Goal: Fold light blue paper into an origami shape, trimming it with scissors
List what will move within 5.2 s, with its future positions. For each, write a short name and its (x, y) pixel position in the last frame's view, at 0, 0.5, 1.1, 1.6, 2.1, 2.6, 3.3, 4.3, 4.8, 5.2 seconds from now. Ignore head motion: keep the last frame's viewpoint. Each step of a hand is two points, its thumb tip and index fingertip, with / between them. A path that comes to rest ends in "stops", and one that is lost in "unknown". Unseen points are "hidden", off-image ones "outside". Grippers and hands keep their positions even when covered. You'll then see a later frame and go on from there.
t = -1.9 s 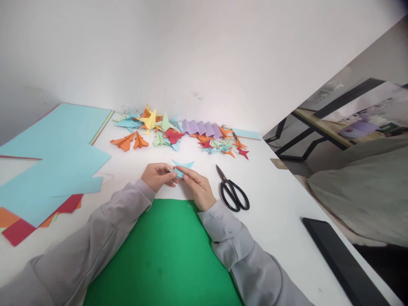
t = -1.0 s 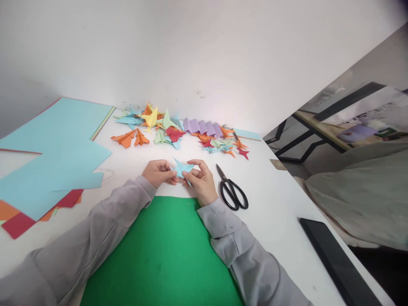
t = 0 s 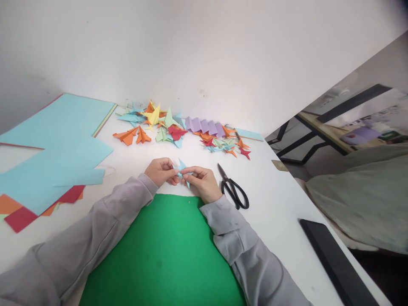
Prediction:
left hand: (185, 172)/(175, 170) (185, 172)/(174, 170) (183, 169)/(173, 168) (185, 169)/(173, 168) (184, 170)/(172, 163) (186, 172)/(175, 163) stops

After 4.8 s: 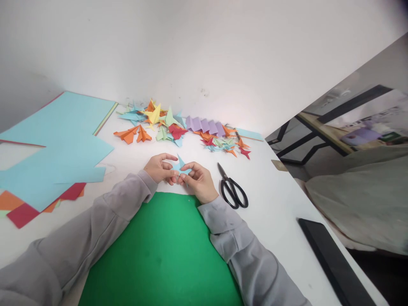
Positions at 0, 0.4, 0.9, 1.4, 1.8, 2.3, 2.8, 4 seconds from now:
left hand: (184, 174)/(177, 160) (183, 174)/(178, 160) (183, 173)/(178, 161) (183, 175)/(179, 163) (186, 178)/(180, 164) (181, 169)/(178, 161) (181, 167)/(178, 161) (187, 171)/(182, 169)
right hand: (179, 174)/(182, 170) (181, 174)/(182, 170) (180, 175)/(182, 171) (180, 175)/(185, 172) (179, 176)/(186, 171) (184, 174)/(187, 169) (186, 173)/(183, 167) (185, 169)/(186, 166)

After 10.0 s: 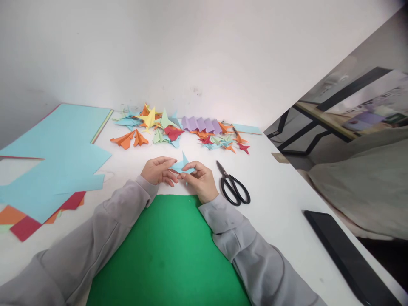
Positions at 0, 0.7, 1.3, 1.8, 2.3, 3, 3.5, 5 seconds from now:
left hand: (179, 163)/(177, 162) (182, 175)/(177, 166) (181, 175)/(177, 166) (182, 170)/(179, 164) (180, 170)/(178, 161) (184, 172)/(178, 161) (182, 175)/(173, 156) (178, 176)/(176, 161)
right hand: (180, 173)/(183, 170) (178, 177)/(181, 172) (177, 176)/(181, 173) (178, 174)/(182, 173) (179, 173)/(184, 173) (183, 169)/(190, 165) (180, 173)/(186, 164) (177, 178)/(182, 161)

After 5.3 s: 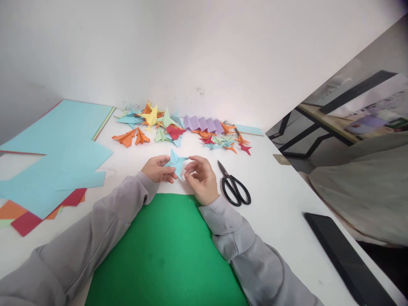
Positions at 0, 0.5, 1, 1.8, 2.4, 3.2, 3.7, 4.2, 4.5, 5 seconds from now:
left hand: (180, 171)/(175, 163) (185, 169)/(172, 164) (179, 166)/(172, 154) (179, 171)/(179, 168) (184, 174)/(179, 170) (182, 172)/(177, 169) (181, 170)/(176, 167) stops
right hand: (183, 174)/(188, 159) (177, 178)/(177, 171) (179, 175)/(179, 174) (182, 172)/(184, 171) (183, 170)/(188, 172) stops

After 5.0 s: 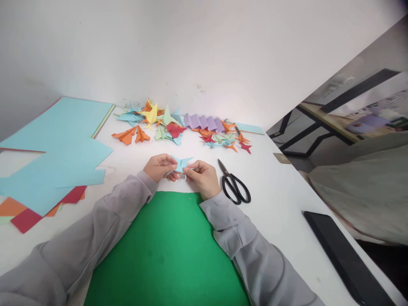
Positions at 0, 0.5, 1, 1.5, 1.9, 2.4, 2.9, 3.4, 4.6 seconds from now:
right hand: (182, 168)/(188, 170) (182, 168)/(189, 171) (182, 169)/(189, 170) (181, 169)/(188, 170) (181, 169)/(188, 171) (181, 171)/(187, 159) (182, 171)/(188, 157) (183, 170)/(185, 155) (180, 172)/(179, 170)

